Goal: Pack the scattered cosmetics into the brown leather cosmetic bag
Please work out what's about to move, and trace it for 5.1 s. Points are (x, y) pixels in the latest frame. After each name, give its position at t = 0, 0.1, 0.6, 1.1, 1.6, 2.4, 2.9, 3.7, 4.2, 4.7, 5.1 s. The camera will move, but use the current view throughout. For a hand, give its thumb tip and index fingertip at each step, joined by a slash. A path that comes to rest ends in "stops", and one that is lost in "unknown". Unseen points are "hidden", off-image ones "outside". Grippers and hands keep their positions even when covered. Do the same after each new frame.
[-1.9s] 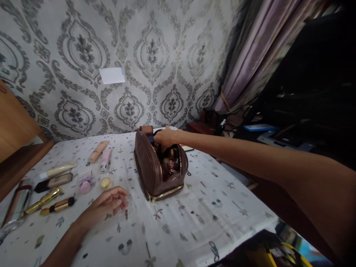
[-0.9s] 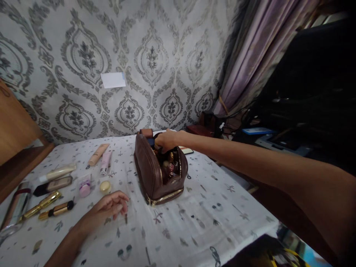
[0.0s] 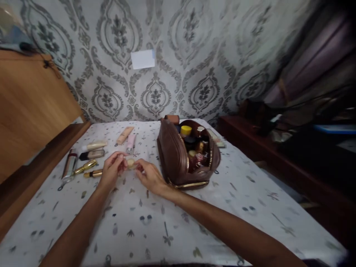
small cream jar with gold lid: (130, 163) (130, 163) (130, 163) (131, 161) (131, 161) (134, 162) (134, 161) (135, 162) stops
left hand: (125, 155)/(126, 156) (120, 153)/(122, 155) (132, 166)/(132, 163) (133, 164)/(132, 155) (135, 165)/(131, 155) (138, 168)/(134, 156) (136, 165)/(134, 159) (137, 167)/(135, 159) (137, 165)/(135, 158) (136, 165)/(136, 158) (138, 168)/(137, 158)
right hand: (136, 171)/(131, 166) (136, 168)/(133, 161) (137, 171)/(132, 163) (135, 169)/(134, 159) (136, 167)/(135, 161) (137, 161)/(136, 159) (138, 160)/(136, 156) (138, 159)/(136, 159) (138, 160)/(136, 157) stops

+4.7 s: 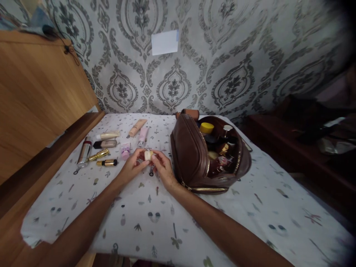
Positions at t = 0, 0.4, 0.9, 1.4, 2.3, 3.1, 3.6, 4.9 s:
small cream jar with gold lid: (148, 156) (150, 155) (142, 157) (156, 159) (166, 153) (187, 140) (210, 120) (213, 119)
left hand: (149, 160)/(149, 152) (151, 164)/(150, 153) (153, 164)/(153, 158) (152, 165)/(152, 157) (152, 166)/(151, 159) stops
right hand: (151, 155)/(149, 152) (154, 154)/(151, 152) (144, 156)/(142, 151) (157, 158)/(154, 155) (170, 158)/(162, 148) (193, 144)/(184, 133) (215, 120)/(204, 115) (215, 120)/(212, 115)

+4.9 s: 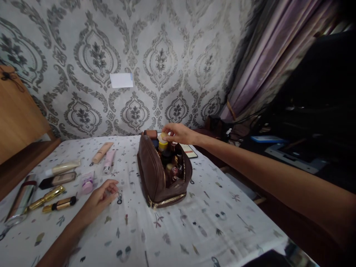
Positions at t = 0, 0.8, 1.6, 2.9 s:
left hand: (118, 192)/(118, 184) (118, 192)/(119, 188) (118, 193)/(119, 190) (119, 194)/(120, 191)
right hand: (164, 139)/(162, 135) (163, 139)/(160, 135) (164, 143)/(166, 141) (165, 147)/(167, 145)

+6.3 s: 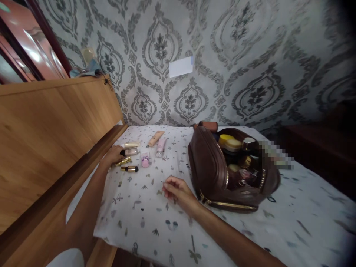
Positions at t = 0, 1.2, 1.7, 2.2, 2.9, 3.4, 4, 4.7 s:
foundation bottle with black cap: (129, 152) (165, 181) (165, 182) (162, 182) (164, 184) (164, 183) (179, 192) (255, 218)
left hand: (126, 158)/(126, 153) (137, 171)/(143, 169) (149, 178)/(153, 177) (154, 185)/(155, 176) (158, 188)/(159, 179) (163, 193)/(165, 180) (173, 197)/(174, 189) (225, 227)/(218, 200)
right hand: (163, 183)/(166, 188) (166, 182)/(165, 180) (165, 183)/(165, 181) (163, 184)/(164, 183) (165, 183)/(165, 184) (170, 182)/(163, 175) (175, 203)/(173, 186) (242, 237)/(232, 206)

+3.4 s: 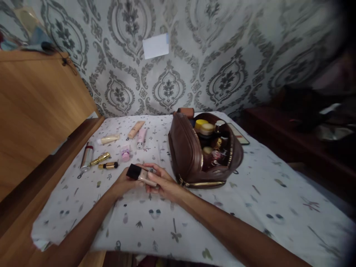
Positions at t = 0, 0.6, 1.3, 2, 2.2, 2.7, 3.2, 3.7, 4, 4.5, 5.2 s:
foundation bottle with black cap: (142, 176) (151, 182) (203, 197) (224, 190) (223, 189) (259, 131) (200, 110) (192, 117) (188, 118) (183, 121) (187, 119)
left hand: (144, 186)/(146, 171) (154, 188)/(155, 179) (199, 208)/(194, 184) (222, 199)/(209, 194) (228, 201)/(209, 189) (196, 170)/(205, 156) (192, 168)/(208, 160) (190, 169)/(209, 159) stops
right hand: (149, 174)/(143, 167) (155, 194)/(152, 177) (213, 217)/(205, 190) (226, 200)/(226, 196) unknown

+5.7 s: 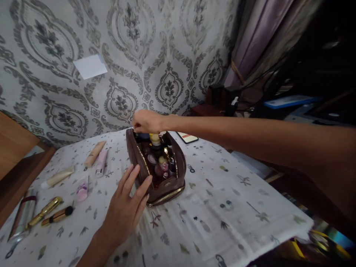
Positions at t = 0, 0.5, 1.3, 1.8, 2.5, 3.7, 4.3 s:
gold mascara tube: (45, 211) (45, 211) (45, 211) (50, 205) (100, 203) (98, 198) (97, 197)
left hand: (142, 192)/(151, 177) (123, 191)/(126, 176) (43, 203)/(48, 201) (50, 206)/(55, 204) (105, 205)/(111, 194) (96, 195)/(98, 194) (87, 187)/(86, 204)
right hand: (138, 130)/(138, 133) outside (99, 227)/(101, 228) (98, 228)/(101, 229) (103, 202)/(107, 199) (108, 197)/(112, 195) (108, 196)/(113, 194)

